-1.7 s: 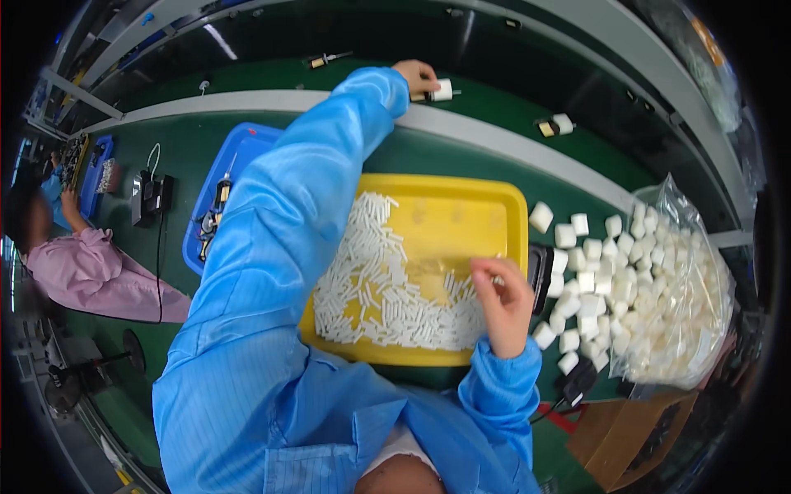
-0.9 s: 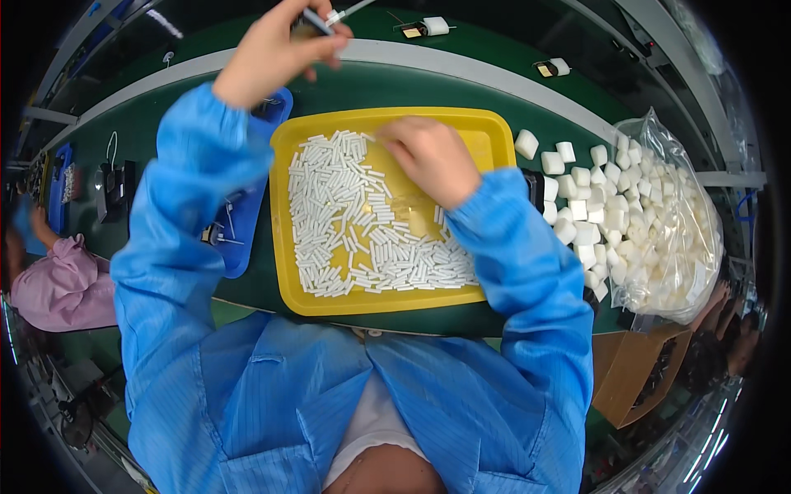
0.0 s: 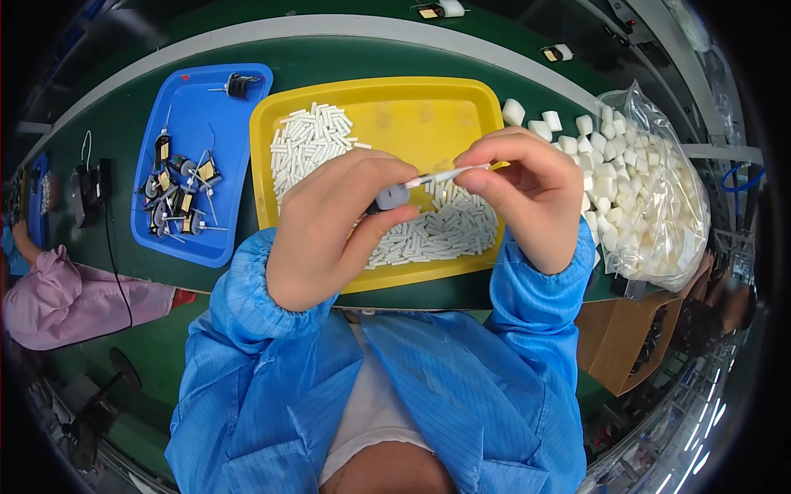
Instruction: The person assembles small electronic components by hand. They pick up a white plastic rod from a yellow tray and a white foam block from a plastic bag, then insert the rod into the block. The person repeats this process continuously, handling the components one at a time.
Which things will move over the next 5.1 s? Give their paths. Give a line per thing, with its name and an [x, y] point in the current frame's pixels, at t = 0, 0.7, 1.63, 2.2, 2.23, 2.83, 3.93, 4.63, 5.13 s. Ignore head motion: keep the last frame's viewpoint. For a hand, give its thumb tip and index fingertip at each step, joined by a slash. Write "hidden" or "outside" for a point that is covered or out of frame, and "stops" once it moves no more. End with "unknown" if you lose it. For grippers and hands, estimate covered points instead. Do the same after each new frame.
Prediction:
black electronic component with gray cap: [389, 198] [427, 161] [375, 150] [411, 178] [416, 183] [455, 154] [525, 35] stops
small white rod: [447, 174] [446, 153] [426, 127] hidden hidden hidden hidden hidden hidden
white foam block: hidden hidden [450, 164] [472, 170] [472, 170] [501, 155] [542, 37] stops
black electronic component with gray cap: hidden hidden hidden hidden hidden hidden outside [404, 220] [389, 235]
left hand: [398, 210]/[405, 175] [421, 186]/[424, 155] [407, 169]/[401, 130] [428, 209]/[417, 147] [428, 214]/[420, 148] [456, 176]/[455, 140] outside [408, 245]/[427, 195] [416, 251]/[415, 208]
right hand: [468, 173]/[467, 156] [539, 110]/[545, 108] [464, 188]/[466, 138] [473, 190]/[483, 160] [476, 190]/[485, 160] [453, 201]/[463, 155] [406, 153]/[398, 141] [500, 192]/[502, 163] [504, 192]/[507, 167]

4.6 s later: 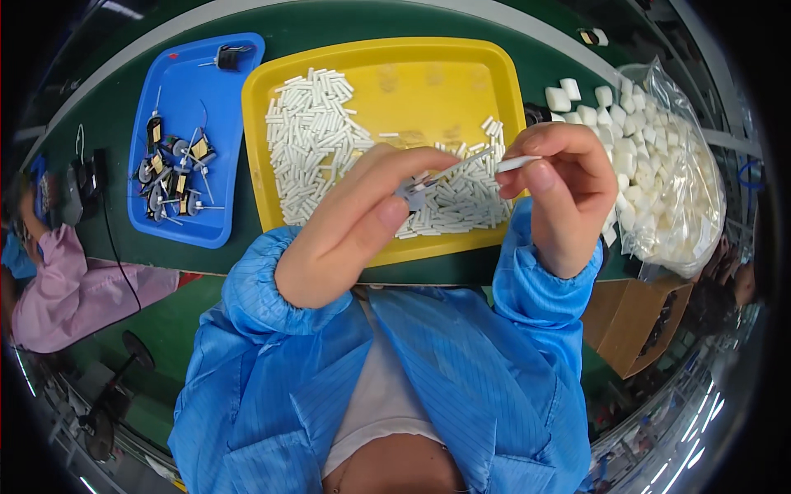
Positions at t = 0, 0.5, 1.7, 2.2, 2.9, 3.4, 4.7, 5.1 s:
black electronic component with gray cap: [412, 196] [398, 212] [386, 195] [366, 188] [390, 164] [430, 166] outside outside
small white rod: [517, 163] [519, 161] [420, 173] [402, 161] [438, 136] hidden hidden hidden
white foam block: hidden hidden [577, 89] [571, 85] [472, 151] [472, 157] outside outside
black electronic component with gray cap: [229, 57] [229, 57] [229, 57] [229, 57] [229, 57] [229, 57] [232, 63] [206, 79]
left hand: [417, 225]/[438, 169] [425, 230]/[425, 182] [408, 211]/[410, 171] [391, 201]/[387, 171] [397, 183]/[405, 118] [439, 192]/[449, 100] [240, 73]/[239, 49] [220, 83]/[203, 74]
right hand: [523, 170]/[527, 136] [528, 169]/[531, 141] [555, 115]/[542, 100] [564, 82]/[581, 86] [484, 173]/[492, 140] [460, 187]/[468, 138] [453, 134]/[448, 125] [395, 132]/[387, 124]

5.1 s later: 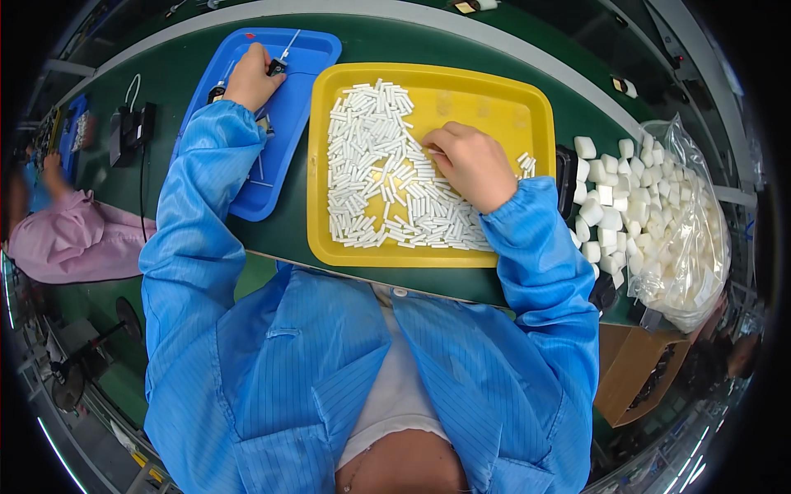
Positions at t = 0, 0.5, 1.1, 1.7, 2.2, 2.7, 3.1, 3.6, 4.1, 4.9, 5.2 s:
black electronic component with gray cap: [276, 67] [426, 141] [472, 167] [454, 168] [413, 160] [437, 162] [463, 184] [438, 176] outside outside outside
small white rod: hidden [536, 162] [559, 158] [490, 166] [455, 154] [490, 137] hidden hidden hidden hidden hidden
white foam block: [585, 147] [585, 147] [585, 147] [585, 147] [568, 112] [486, 192] [511, 186] [481, 176] outside outside outside
black electronic component with gray cap: hidden hidden hidden hidden hidden hidden hidden hidden outside [339, 19] [368, 58]
left hand: [285, 75]/[271, 62] [425, 142]/[436, 147] [484, 194]/[489, 162] [466, 199]/[468, 161] [435, 186]/[435, 155] [478, 211]/[468, 136] [484, 203]/[475, 144] [478, 189]/[484, 154] outside outside [389, 62]/[398, 65]
right hand: [442, 151]/[436, 143] [539, 166]/[538, 145] [557, 166]/[560, 146] [557, 153]/[547, 154] [564, 122]/[578, 118] [493, 214]/[506, 176] [514, 203]/[522, 193] [482, 207]/[496, 169] [493, 159]/[491, 147] [464, 157]/[459, 148] [413, 99]/[411, 89]

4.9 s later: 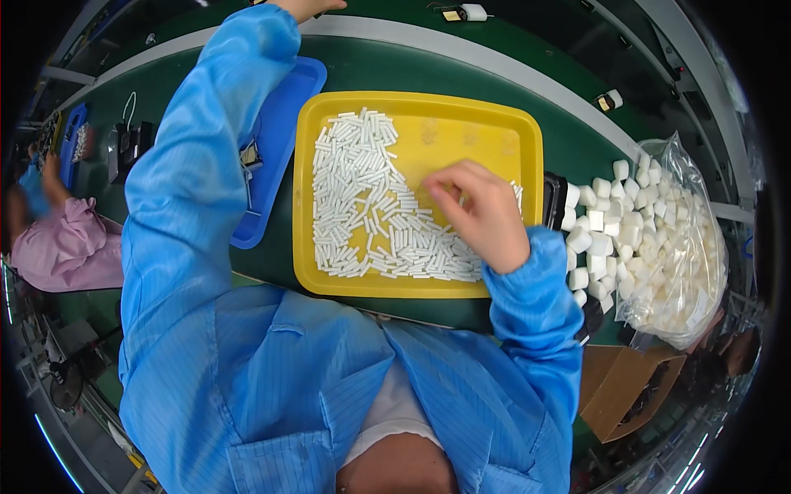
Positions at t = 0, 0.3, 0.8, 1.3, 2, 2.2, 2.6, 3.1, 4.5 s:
black electronic component with gray cap: [306, 55] [324, 114] [416, 273] [422, 265] [443, 271] [443, 276] [443, 264] [417, 215] [402, 254]
small white rod: hidden hidden [496, 200] [507, 237] [499, 240] [497, 241] [492, 242] [442, 179] hidden
left hand: [343, 3]/outside [352, 108]/[366, 105] [424, 300]/[428, 262] [433, 294]/[432, 252] [455, 287]/[450, 248] [447, 293]/[447, 256] [452, 284]/[448, 246] [418, 227]/[421, 193] [393, 269]/[414, 211]
right hand: [442, 190]/[437, 181] [394, 126]/[391, 114] [495, 209]/[495, 188] [507, 245]/[514, 223] [462, 247]/[477, 247] [470, 256]/[477, 257] [460, 250]/[467, 243] [483, 249]/[490, 246] [456, 262]/[470, 241]

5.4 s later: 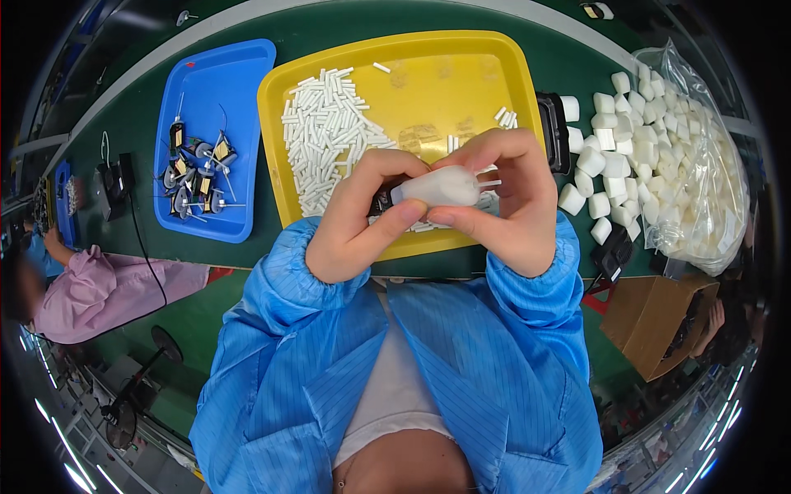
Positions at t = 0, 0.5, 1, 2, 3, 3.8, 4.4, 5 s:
black electronic component with gray cap: [388, 198] outside hidden hidden hidden hidden outside outside
white foam block: [441, 189] [479, 7] hidden hidden hidden hidden outside outside
black electronic component with gray cap: hidden outside outside [306, 167] [417, 180] [392, 182] [350, 139] [407, 153]
small white rod: [381, 67] [381, 67] [381, 67] [380, 67] [493, 153] [441, 165] [388, 85] hidden
white foam block: hidden hidden hidden hidden hidden hidden [433, 141] [463, 137]
left hand: [417, 209]/[418, 169] [467, 14]/[456, 4] outside [340, 169]/[335, 149] [433, 201]/[434, 165] [412, 196]/[412, 169] [415, 173]/[381, 110] [422, 171]/[408, 96]
right hand: [436, 211]/[460, 174] [513, 115]/[530, 76] [490, 124]/[487, 114] [387, 67]/[381, 57] [501, 161]/[498, 142] [576, 114]/[562, 92] [433, 180]/[440, 124] [479, 151]/[488, 122]

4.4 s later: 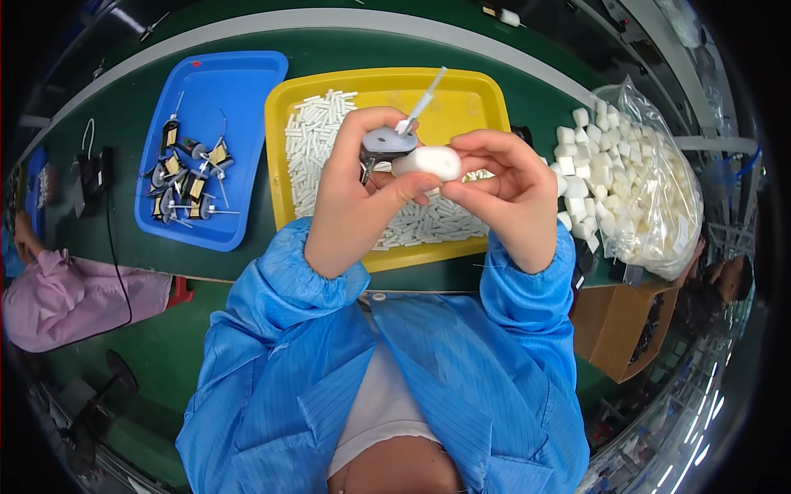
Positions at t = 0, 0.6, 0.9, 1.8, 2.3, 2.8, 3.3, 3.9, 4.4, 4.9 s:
black electronic component with gray cap: [386, 144] [427, 162] [439, 163] hidden hidden hidden hidden hidden hidden hidden
white foam block: [428, 163] [452, 161] [442, 164] outside hidden hidden hidden hidden hidden hidden
black electronic component with gray cap: hidden hidden hidden [390, 5] [364, 51] [377, 207] [381, 209] [423, 207] [415, 179] [416, 168]
small white rod: hidden hidden hidden hidden [431, 169] [472, 164] [492, 162] [457, 192] [447, 167] [451, 150]
white foam block: hidden hidden hidden hidden hidden hidden hidden hidden [540, 169] [524, 151]
left hand: [432, 180]/[407, 126] [433, 181]/[427, 118] [456, 185]/[459, 123] [374, 6]/outside [383, 68]/[383, 40] [400, 241]/[407, 194] [389, 214]/[404, 191] [395, 211]/[435, 176] [439, 207]/[435, 167] [436, 177]/[426, 154]
right hand: [446, 187]/[453, 142] [477, 168]/[485, 145] [465, 171]/[477, 129] [471, 149]/[467, 137] [433, 167]/[435, 162] [471, 172]/[471, 147] [491, 173]/[498, 145] [448, 185]/[455, 189] [544, 175]/[543, 160] [526, 170]/[530, 138]

